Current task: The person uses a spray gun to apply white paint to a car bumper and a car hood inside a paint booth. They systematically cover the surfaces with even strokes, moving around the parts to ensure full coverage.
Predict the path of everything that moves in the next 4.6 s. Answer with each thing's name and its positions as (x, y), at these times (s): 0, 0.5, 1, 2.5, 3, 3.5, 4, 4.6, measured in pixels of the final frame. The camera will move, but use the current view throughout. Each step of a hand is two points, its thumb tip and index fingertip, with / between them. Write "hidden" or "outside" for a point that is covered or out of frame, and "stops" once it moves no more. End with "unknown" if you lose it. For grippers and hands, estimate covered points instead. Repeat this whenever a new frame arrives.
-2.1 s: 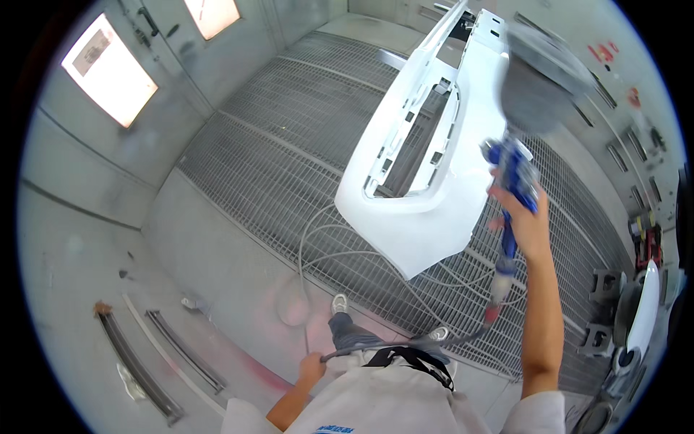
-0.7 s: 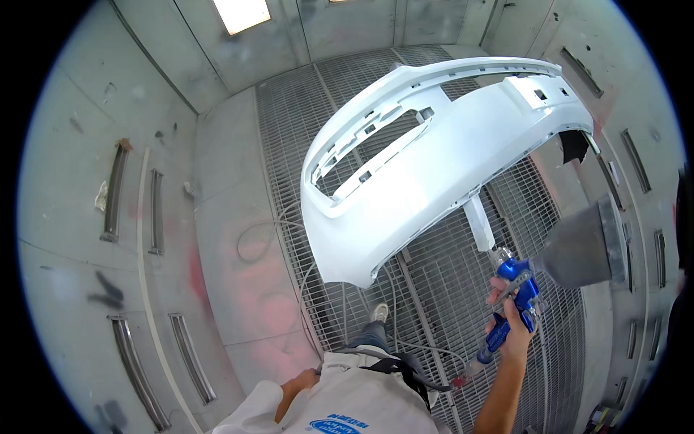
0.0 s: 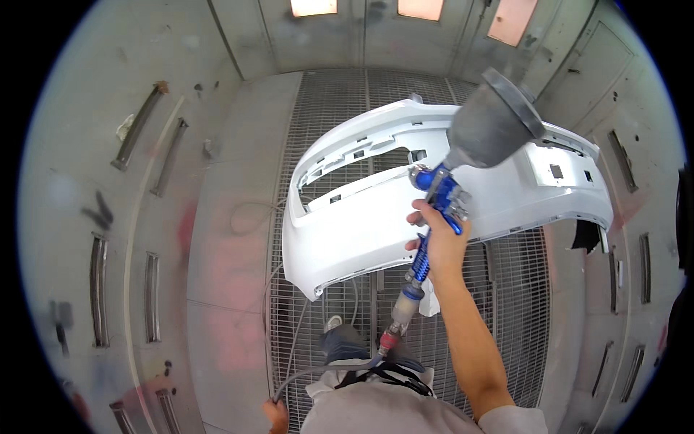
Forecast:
blue spray gun with gray cup: (439, 184) (349, 163) (455, 151) (521, 156) (494, 142) (582, 154) (608, 146) (521, 126)
gray air hose: (320, 369) (317, 372) (344, 355) (418, 368) (389, 356) (453, 340) (553, 308) (562, 277)
left hand: (278, 398)/(276, 402) (292, 410)/(298, 419) (302, 394)/(306, 407) (345, 408)/(342, 404) (338, 406)/(338, 405) (356, 389)/(360, 389) (451, 353)/(443, 360) (489, 345)/(487, 355)
right hand: (422, 206)/(420, 202) (341, 186)/(354, 166) (438, 168)/(439, 174) (517, 176)/(506, 170) (483, 161)/(483, 165) (575, 170)/(570, 158) (610, 169)/(602, 159) (542, 149)/(518, 121)

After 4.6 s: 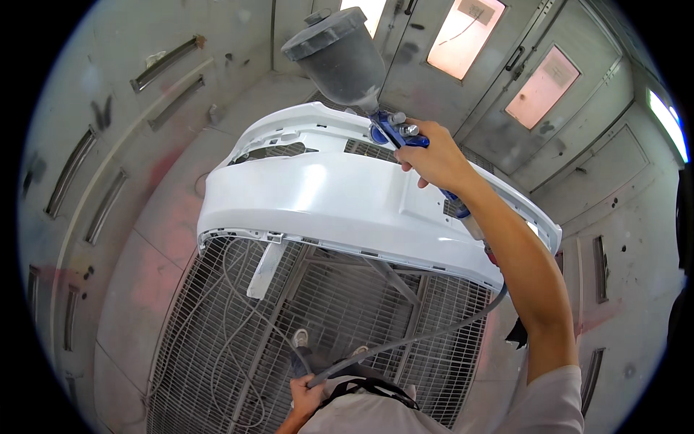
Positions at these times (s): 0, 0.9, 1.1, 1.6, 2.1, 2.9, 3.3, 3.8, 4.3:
blue spray gun with gray cup: (390, 128) (522, 201) (539, 212) (566, 238) (575, 258) (592, 240) (580, 215) (532, 153) (366, 64)
gray air hose: (418, 337) (480, 360) (497, 360) (521, 361) (527, 362) (529, 352) (522, 361) (465, 370) (331, 349)
left hand: (323, 380)/(318, 388) (390, 391)/(388, 392) (413, 390)/(402, 393) (443, 385)/(434, 387) (453, 380)/(445, 384) (436, 372)/(427, 380) (397, 375)/(397, 374) (325, 380)/(323, 389) (252, 384)/(253, 394)
right hand: (409, 156)/(397, 128) (530, 224)/(527, 203) (544, 232)/(541, 222) (568, 255)/(566, 251) (574, 271)/(574, 270) (591, 250)/(588, 254) (580, 228)/(579, 233) (532, 171)/(531, 178) (368, 80)/(369, 86)

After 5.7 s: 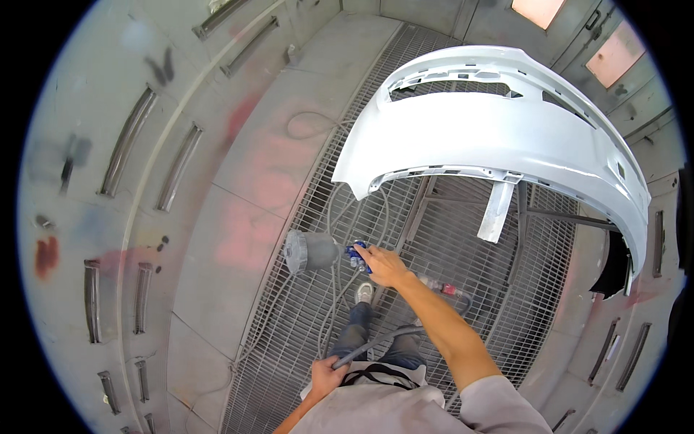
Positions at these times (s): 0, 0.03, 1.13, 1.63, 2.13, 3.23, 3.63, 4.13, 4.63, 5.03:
blue spray gun with gray cup: (356, 255) (356, 255) (471, 243) (545, 248) (597, 265) (638, 306) (657, 297) (660, 273) (651, 240) (617, 198)
gray air hose: (396, 331) (394, 331) (416, 334) (470, 338) (519, 338) (561, 344) (581, 355) (575, 363) (535, 363) (469, 362)
left hand: (348, 362)/(341, 366) (346, 362)/(340, 366) (357, 347)/(350, 351) (400, 354)/(390, 359) (435, 352)/(426, 360) (475, 355)/(463, 365) (501, 369)/(491, 375) (469, 362)/(463, 367) (409, 356)/(402, 363) (351, 341)/(350, 347)
right hand: (375, 271)/(359, 243) (375, 270)/(359, 243) (467, 275)/(488, 230) (530, 278)/(561, 240) (587, 274)/(613, 253) (633, 306)/(632, 306) (651, 299)/(649, 300) (654, 279)/(651, 285) (643, 251)/(640, 258) (609, 216)/(607, 224)

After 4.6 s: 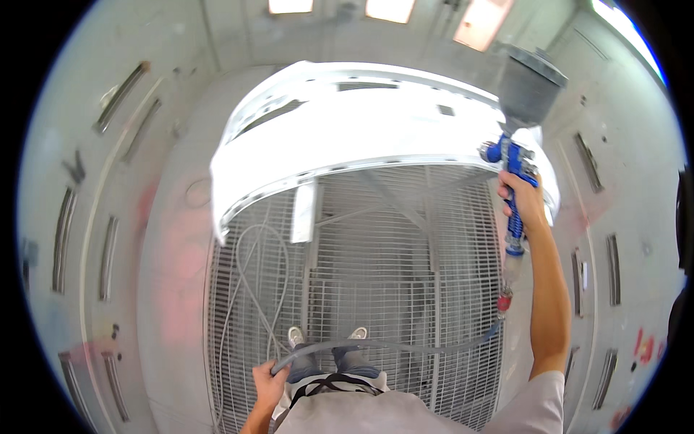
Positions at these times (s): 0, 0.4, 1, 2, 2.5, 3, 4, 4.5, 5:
blue spray gun with gray cup: (510, 155) (393, 139) (197, 164) (404, 52) (234, 85) (283, 56) (500, 68) (555, 104) (517, 92)
gray air hose: (396, 345) (301, 356) (240, 367) (313, 339) (257, 342) (277, 323) (472, 304) (496, 292) (466, 321)
left hand: (286, 366)/(283, 374) (235, 362)/(237, 367) (199, 369)/(202, 377) (252, 365)/(251, 371) (230, 364)/(228, 370) (244, 365)/(242, 372) (334, 353)/(334, 358) (364, 352)/(360, 363) (322, 347)/(322, 354)
right hand: (504, 173)/(504, 182) (392, 163)/(395, 172) (204, 180)/(209, 186) (400, 67)/(409, 71) (236, 95)/(244, 98) (283, 67)/(291, 69) (498, 77)/(502, 85) (550, 109)/(552, 116) (521, 106)/(510, 110)

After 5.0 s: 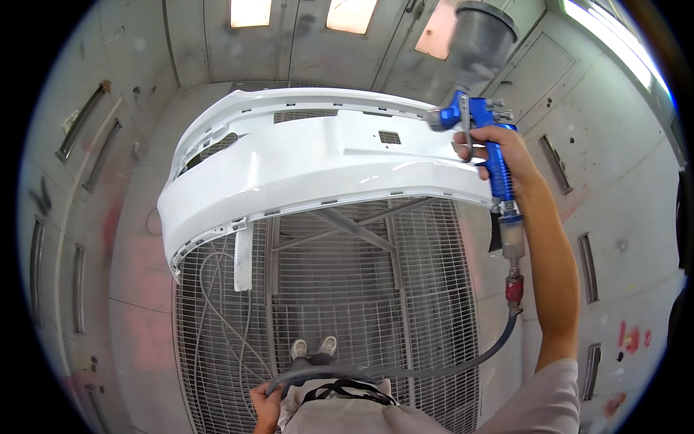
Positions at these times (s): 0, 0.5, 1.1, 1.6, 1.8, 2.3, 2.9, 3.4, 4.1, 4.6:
blue spray gun with gray cup: (472, 114) (475, 131) (546, 161) (565, 180) (553, 183) (533, 134) (540, 152) (555, 185) (554, 173) (551, 179)
gray air hose: (412, 373) (403, 381) (447, 355) (531, 308) (543, 295) (530, 269) (538, 288) (529, 298) (525, 305) (524, 318)
left hand: (279, 387)/(281, 393) (277, 388)/(275, 395) (316, 381)/(312, 388) (425, 360)/(416, 366) (458, 351)/(448, 361) (457, 351)/(456, 359) (438, 356)/(442, 362) (440, 352)/(439, 359) (418, 356)/(422, 365) (408, 363)/(412, 372)
right hand: (476, 132)/(463, 137) (476, 149)/(473, 157) (543, 172)/(539, 177) (569, 200)/(556, 194) (561, 200)/(549, 191) (535, 148)/(534, 150) (540, 156)/(539, 161) (552, 189)/(552, 193) (551, 180)/(551, 184) (551, 188)/(550, 192)

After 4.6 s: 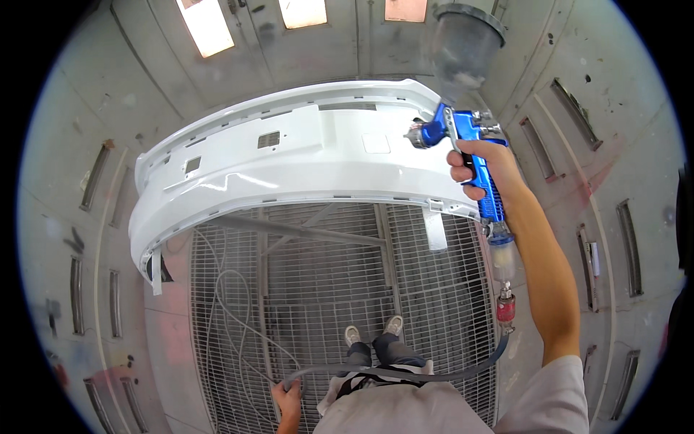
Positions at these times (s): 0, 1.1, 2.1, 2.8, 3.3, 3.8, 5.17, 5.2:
blue spray gun with gray cup: (455, 126) (548, 211) (519, 258) (497, 279) (475, 291) (488, 286) (532, 160) (531, 158)
gray air hose: (412, 376) (415, 353) (389, 348) (362, 322) (335, 315) (319, 317) (497, 300) (497, 298)
left hand: (297, 379)/(297, 390) (309, 373)/(307, 384) (284, 373)/(277, 378) (282, 382)/(280, 393) (260, 369)/(262, 385) (261, 367)/(261, 381) (398, 388)/(393, 386) (400, 387)/(394, 386)
right hand: (460, 144)/(462, 151) (540, 216)/(539, 217) (513, 268)/(507, 273) (489, 281)/(485, 283) (468, 290)/(466, 287) (478, 284)/(477, 284) (538, 174)/(528, 167) (536, 172)/(527, 164)

